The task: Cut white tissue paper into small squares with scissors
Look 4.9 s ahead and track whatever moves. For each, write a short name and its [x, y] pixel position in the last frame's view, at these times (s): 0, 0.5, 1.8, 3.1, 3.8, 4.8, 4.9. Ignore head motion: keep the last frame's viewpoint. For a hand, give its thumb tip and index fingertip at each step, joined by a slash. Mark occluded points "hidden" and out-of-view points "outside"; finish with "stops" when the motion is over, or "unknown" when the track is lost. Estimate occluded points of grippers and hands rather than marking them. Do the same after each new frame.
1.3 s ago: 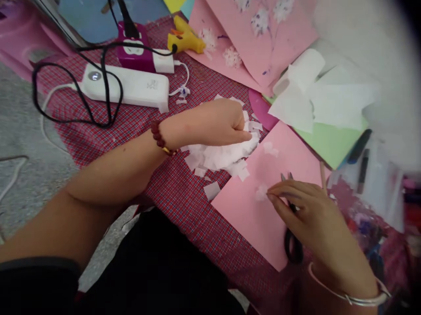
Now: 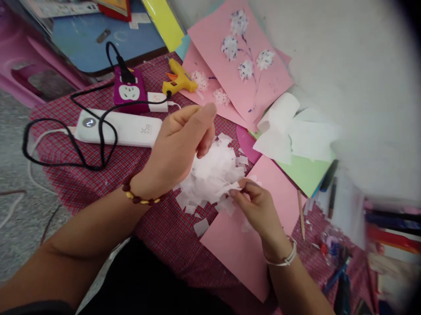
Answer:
small white tissue square: [235, 186] [229, 188] [255, 185] [249, 221] stops
left hand: [219, 106]/[201, 145] [227, 191]/[232, 188] [228, 159]/[223, 163] [162, 63]/[193, 108] [208, 105]/[209, 132] unknown
right hand: [230, 189]/[230, 196] [230, 196]/[226, 203] [257, 188]/[252, 181] [218, 145]/[214, 140] [233, 231]/[220, 214] [279, 265]/[271, 260] [281, 267]/[272, 261]

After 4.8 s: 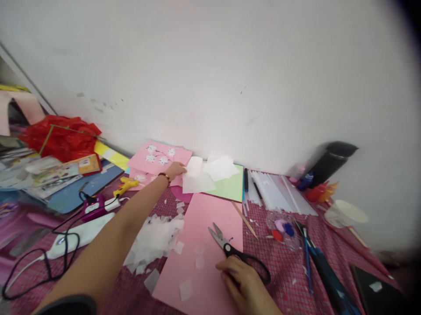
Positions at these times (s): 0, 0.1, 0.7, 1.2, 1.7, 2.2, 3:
white tissue sheet: [197, 181] [197, 181] [225, 230] [207, 274] [230, 230] [230, 242] [227, 246]
right hand: [226, 273]/[214, 271] [227, 273]/[215, 271] [237, 269]/[234, 251] outside/[241, 276] [242, 244]/[242, 249] [241, 246]/[241, 247] [236, 247]/[235, 249]

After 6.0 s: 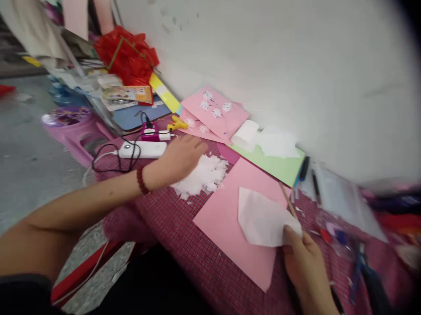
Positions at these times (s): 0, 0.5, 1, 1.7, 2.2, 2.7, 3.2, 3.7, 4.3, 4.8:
white tissue sheet: hidden [269, 221] [255, 215] [276, 200] [273, 182] [276, 178] [278, 171] [295, 193] [266, 216] [259, 225]
left hand: [199, 159]/[203, 157] [256, 217]/[259, 217] [264, 212]/[254, 220] [291, 197]/[279, 199] [272, 159]/[265, 163] [274, 161]/[273, 160] [272, 156]/[275, 158] [287, 182]/[297, 187] [260, 215]/[261, 221] [261, 222]/[258, 225]

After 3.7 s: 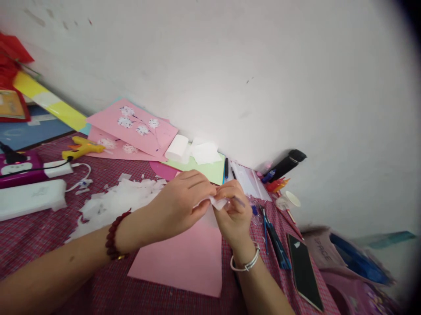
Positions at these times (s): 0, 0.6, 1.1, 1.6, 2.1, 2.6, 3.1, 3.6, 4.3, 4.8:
white tissue sheet: [214, 205] [202, 232] [201, 243] [200, 244] [193, 241] [191, 244] [191, 241] [192, 246] [191, 243] [190, 240]
left hand: [208, 197]/[214, 200] [196, 236]/[199, 241] [200, 240]/[199, 244] [201, 245]/[196, 252] [200, 243]/[202, 248] [195, 242]/[193, 251] [198, 245]/[195, 253] [194, 239]/[193, 244] [195, 244]/[196, 250] [196, 244]/[193, 251]
right hand: [212, 197]/[215, 204] [207, 233]/[206, 221] [200, 243]/[204, 245] [200, 244]/[204, 249] [204, 245]/[205, 254] [201, 251]/[203, 260] [200, 249]/[202, 257] stops

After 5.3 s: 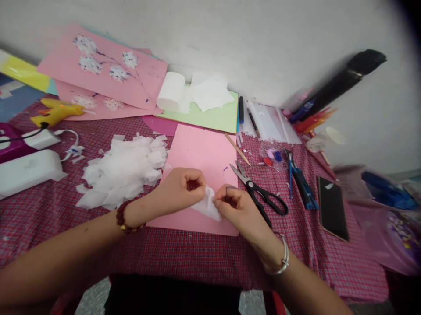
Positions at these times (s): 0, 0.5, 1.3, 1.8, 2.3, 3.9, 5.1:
white tissue sheet: [205, 201] [170, 165] [205, 199] [209, 189] [208, 185] [221, 176] [210, 169]
left hand: [201, 190]/[200, 195] [164, 153]/[162, 160] [212, 181]/[212, 188] [214, 187]/[217, 193] [209, 174]/[207, 179] [200, 165]/[201, 170] [212, 178]/[208, 180]
right hand: [215, 201]/[218, 206] [204, 197]/[195, 168] [225, 182]/[223, 182] [223, 183]/[224, 190] [230, 176]/[234, 180] unknown

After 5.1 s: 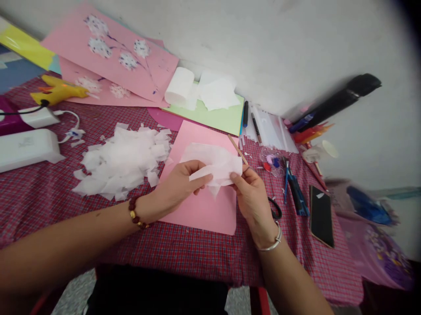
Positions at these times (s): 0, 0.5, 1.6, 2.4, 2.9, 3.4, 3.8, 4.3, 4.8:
white tissue sheet: [214, 168] [211, 164] [238, 181] [234, 181] [233, 192] [233, 187] [233, 188] [232, 187] [243, 172]
left hand: [217, 176]/[211, 178] [215, 178]/[215, 172] [243, 176]/[243, 179] [237, 179]/[229, 179] [251, 179]/[229, 183] [243, 177]/[248, 179] [246, 178]/[234, 183] [245, 177]/[233, 181] [236, 160]/[230, 164]
right hand: [232, 172]/[234, 168] [222, 191]/[213, 183] [250, 177]/[249, 182] [256, 178]/[254, 169] [248, 179]/[247, 186] [248, 179]/[246, 187] [246, 178]/[246, 187] [251, 178]/[247, 181] [271, 170]/[270, 174]

